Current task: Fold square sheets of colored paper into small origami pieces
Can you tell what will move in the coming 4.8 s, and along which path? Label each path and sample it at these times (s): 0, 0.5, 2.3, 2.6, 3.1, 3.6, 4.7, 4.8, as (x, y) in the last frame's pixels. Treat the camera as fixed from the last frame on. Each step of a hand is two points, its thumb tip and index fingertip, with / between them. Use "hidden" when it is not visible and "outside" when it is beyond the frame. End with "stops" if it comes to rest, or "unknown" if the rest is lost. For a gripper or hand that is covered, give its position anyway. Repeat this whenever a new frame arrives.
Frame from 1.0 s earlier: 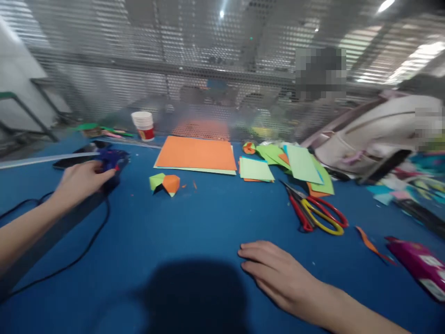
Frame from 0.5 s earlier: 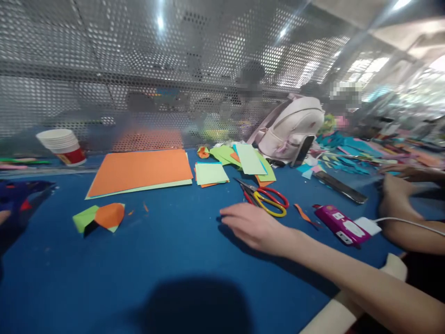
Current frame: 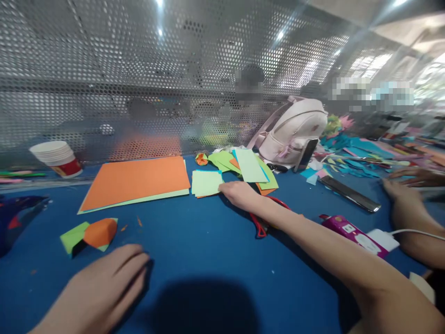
light green paper square: hidden hidden (210, 194) (209, 193) (207, 204) (210, 204) stops
stack of rectangular colored paper strips: (250, 165) (250, 165) (250, 165) (250, 165) (250, 165) (249, 162) (243, 160) (242, 158)
left hand: (120, 286)/(131, 267) (209, 219)/(208, 214) (151, 234)/(154, 217) (207, 201)/(203, 189) (204, 203)/(211, 199) (207, 204)/(212, 200) (208, 206)/(216, 202) (208, 205)/(216, 202)
right hand: (225, 191)/(224, 195) (230, 181)/(226, 185) (227, 192)/(227, 195) (229, 190)/(229, 195) (235, 204)/(224, 199) (249, 181)/(252, 168) (241, 176)/(251, 157) (240, 170)/(250, 156)

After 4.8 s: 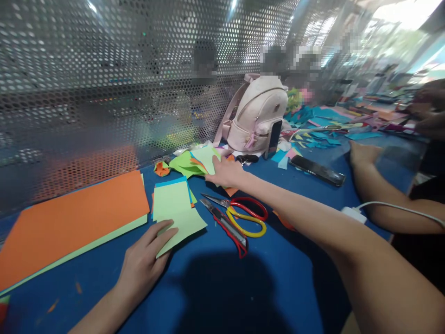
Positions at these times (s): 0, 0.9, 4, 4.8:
light green paper square: (182, 227) (182, 230) (188, 241) (188, 241)
stack of rectangular colored paper strips: (208, 160) (216, 164) (216, 164) (210, 171)
lime green paper scraps: (183, 164) (183, 160) (185, 159) (192, 161)
left hand: (166, 241)/(177, 231) (166, 243)/(179, 232) (182, 155)/(182, 156) (206, 170)/(207, 172)
right hand: (206, 176)/(215, 156) (184, 169)/(183, 167) (216, 161)/(212, 155) (219, 168)/(224, 167)

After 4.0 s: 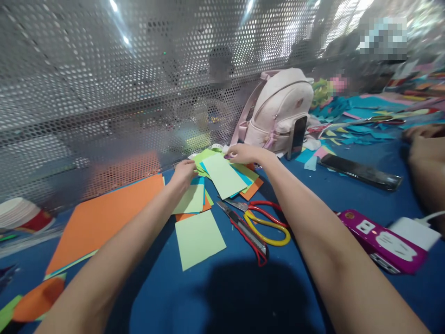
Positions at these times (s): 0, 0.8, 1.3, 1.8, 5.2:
stack of rectangular colored paper strips: (224, 175) (226, 172) (229, 167) (241, 162) (230, 173)
left hand: (198, 157)/(198, 158) (221, 172)/(223, 173) (230, 179)/(228, 168) (235, 176)/(234, 166) (207, 163)/(208, 165)
right hand: (232, 162)/(228, 157) (235, 169)/(240, 168) (238, 162)/(236, 161) (250, 150)/(242, 151) (231, 163)/(233, 160)

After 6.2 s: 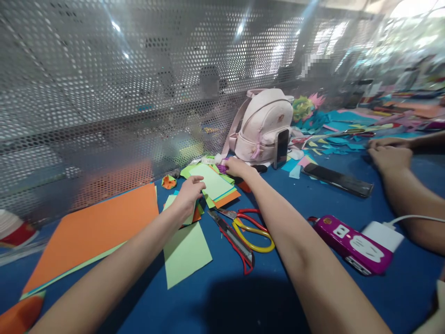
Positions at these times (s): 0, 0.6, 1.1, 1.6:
bunch of purple shredded paper: (222, 168) (230, 142) (215, 126) (207, 126)
left hand: (207, 186)/(206, 179) (208, 183)/(208, 176) (232, 160)/(230, 156) (225, 148)/(223, 147)
right hand: (223, 172)/(224, 167) (234, 131)/(229, 128) (219, 114)/(212, 110) (213, 109)/(203, 106)

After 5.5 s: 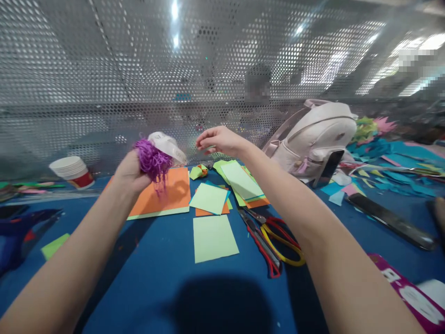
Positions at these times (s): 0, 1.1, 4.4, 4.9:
bunch of purple shredded paper: (154, 161) (165, 175) (115, 193) (138, 233)
crumpled white ribbon and tissue: (166, 146) (186, 169) (118, 163) (118, 219)
stack of red and white paper cups: (73, 173) (73, 173) (162, 220) (163, 227)
left hand: (163, 145)/(164, 132) (169, 154)/(169, 156) (141, 235)/(115, 189) (127, 228)/(131, 201)
right hand: (202, 146)/(196, 146) (182, 171)/(172, 180) (114, 191)/(111, 181) (121, 225)/(131, 226)

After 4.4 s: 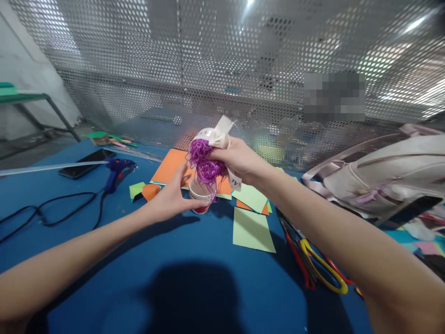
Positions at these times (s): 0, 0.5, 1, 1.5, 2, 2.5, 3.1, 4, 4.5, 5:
bunch of purple shredded paper: (206, 161) (209, 199) (201, 195) (185, 200) (192, 197) (191, 197) (198, 200) hidden hidden (143, 128)
crumpled white ribbon and tissue: (216, 138) (195, 182) (202, 173) (200, 187) (198, 187) (199, 187) (172, 156) (150, 130) (146, 130) (148, 121)
stack of red and white paper cups: (201, 197) (198, 203) (197, 199) (192, 200) (186, 201) (181, 201) (195, 192) (149, 141) (143, 141) (142, 136)
left hand: (206, 201)/(192, 159) (199, 192)/(205, 172) (196, 187)/(197, 194) (194, 183)/(199, 182) (196, 185)/(197, 182) (191, 190)/(195, 194) (192, 209)/(196, 204) (159, 134)/(154, 131) (158, 129)/(146, 125) (203, 151)/(204, 146)
right hand: (207, 160)/(205, 151) (198, 187)/(207, 191) (208, 176)/(207, 166) (203, 185)/(205, 184) (200, 174)/(204, 176) (204, 181)/(203, 184) (192, 202)/(197, 200) (207, 238)/(197, 232) (216, 237)/(212, 236) (260, 200)/(258, 196)

